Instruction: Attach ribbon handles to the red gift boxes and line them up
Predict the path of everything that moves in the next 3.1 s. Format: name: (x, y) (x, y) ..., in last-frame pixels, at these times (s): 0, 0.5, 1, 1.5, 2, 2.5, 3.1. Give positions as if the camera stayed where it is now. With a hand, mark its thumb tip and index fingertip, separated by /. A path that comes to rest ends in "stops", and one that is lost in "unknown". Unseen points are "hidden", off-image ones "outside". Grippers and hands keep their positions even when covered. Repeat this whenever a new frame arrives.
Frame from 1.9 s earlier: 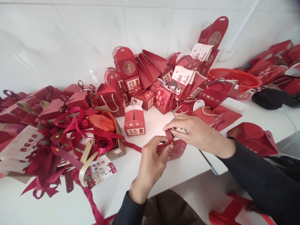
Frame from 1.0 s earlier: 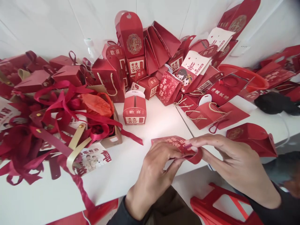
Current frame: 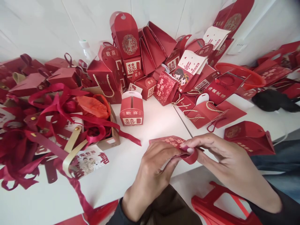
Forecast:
red floral gift box: (172, 144) (172, 144) (172, 144) (172, 143) (173, 143) (169, 146) (170, 151)
red strap handle: (191, 157) (191, 157) (192, 156) (191, 154) (189, 149) (185, 152) (182, 148)
left hand: (181, 159)/(188, 155) (179, 157)/(185, 153) (179, 157)/(183, 153) (179, 155)/(183, 152) (179, 154)/(181, 152) (176, 155)/(179, 149) (172, 155)/(178, 149)
right hand: (192, 149)/(187, 146) (192, 149)/(187, 147) (194, 150)/(187, 145) (195, 148)/(186, 144) (192, 145)/(187, 140) (190, 153)/(182, 145) (186, 149)/(179, 140)

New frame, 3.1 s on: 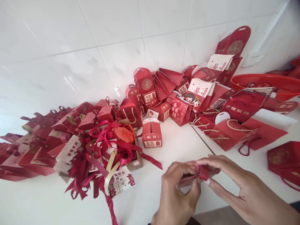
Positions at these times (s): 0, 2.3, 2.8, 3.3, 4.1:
red floral gift box: (191, 175) hidden (66, 116) (70, 115) (78, 114)

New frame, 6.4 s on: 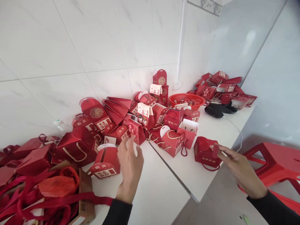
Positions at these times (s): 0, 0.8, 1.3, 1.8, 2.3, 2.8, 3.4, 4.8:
red strap handle: (215, 151) (218, 177) (212, 180) (187, 223) outside outside (166, 222) outside
red and white gift box with cartoon couple: (144, 116) (139, 113) (140, 154) (130, 204) stops
left hand: (136, 144)/(134, 136) (141, 117)/(141, 115) (125, 155)/(124, 148) outside/(94, 222) outside outside outside outside
right hand: (214, 149)/(212, 150) (215, 165)/(209, 161) (195, 181)/(194, 180) (165, 217)/(163, 224) outside outside outside outside

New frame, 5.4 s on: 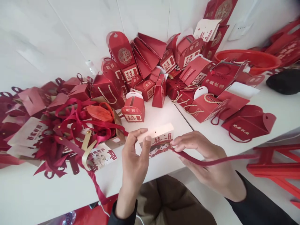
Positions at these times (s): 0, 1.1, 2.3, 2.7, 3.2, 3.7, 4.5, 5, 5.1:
red strap handle: (211, 162) (182, 156) (167, 129) (156, 129) (166, 149) (167, 151) (173, 158) (170, 162) (170, 161)
red and white gift box with cartoon couple: (157, 140) (155, 144) (158, 152) (162, 157) (157, 161) (155, 162) (161, 164) stops
left hand: (148, 135)/(144, 130) (154, 137)/(152, 137) (163, 147)/(160, 147) (162, 152)/(160, 152) (165, 161)/(164, 162) (165, 163)/(164, 161) (161, 160)/(159, 158) (161, 157)/(160, 158) (161, 157)/(160, 157)
right hand: (180, 150)/(176, 152) (169, 142)/(162, 144) (166, 144)/(164, 147) (172, 140)/(157, 138) (166, 141)/(158, 145) (163, 145)/(159, 148) (165, 157)/(161, 155) (160, 161)/(162, 159) (160, 159)/(163, 158)

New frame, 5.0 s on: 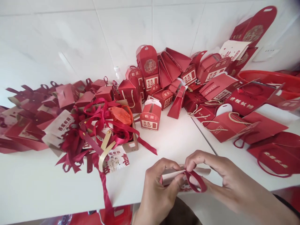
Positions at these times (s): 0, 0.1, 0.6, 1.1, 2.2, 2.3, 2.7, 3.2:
red strap handle: (197, 182) (197, 180) (197, 177) (200, 179) (202, 188) (203, 191) (204, 193) (204, 194)
left hand: (184, 173)/(182, 173) (184, 172)/(181, 172) (185, 169)/(182, 170) (186, 172)/(184, 170) (188, 178)/(188, 177) (190, 181)/(190, 179) (191, 183)/(191, 181) (191, 183)/(191, 181)
right hand: (189, 177)/(188, 175) (189, 176)/(188, 175) (190, 173)/(187, 173) (193, 174)/(192, 173) (195, 181)/(193, 178) (197, 184)/(195, 180) (195, 185)/(197, 183) (195, 187)/(198, 184)

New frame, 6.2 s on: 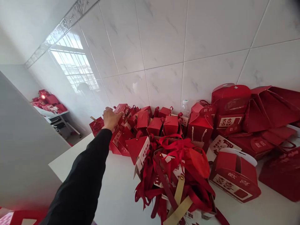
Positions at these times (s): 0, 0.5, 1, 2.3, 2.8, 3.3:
cardboard box full of ribbons: (174, 178) (174, 178) (174, 178) (175, 178) (178, 203) (171, 206)
left hand: (122, 113)/(113, 110) (131, 111)/(130, 112) (247, 184)/(248, 178) (187, 210)/(197, 212) outside outside

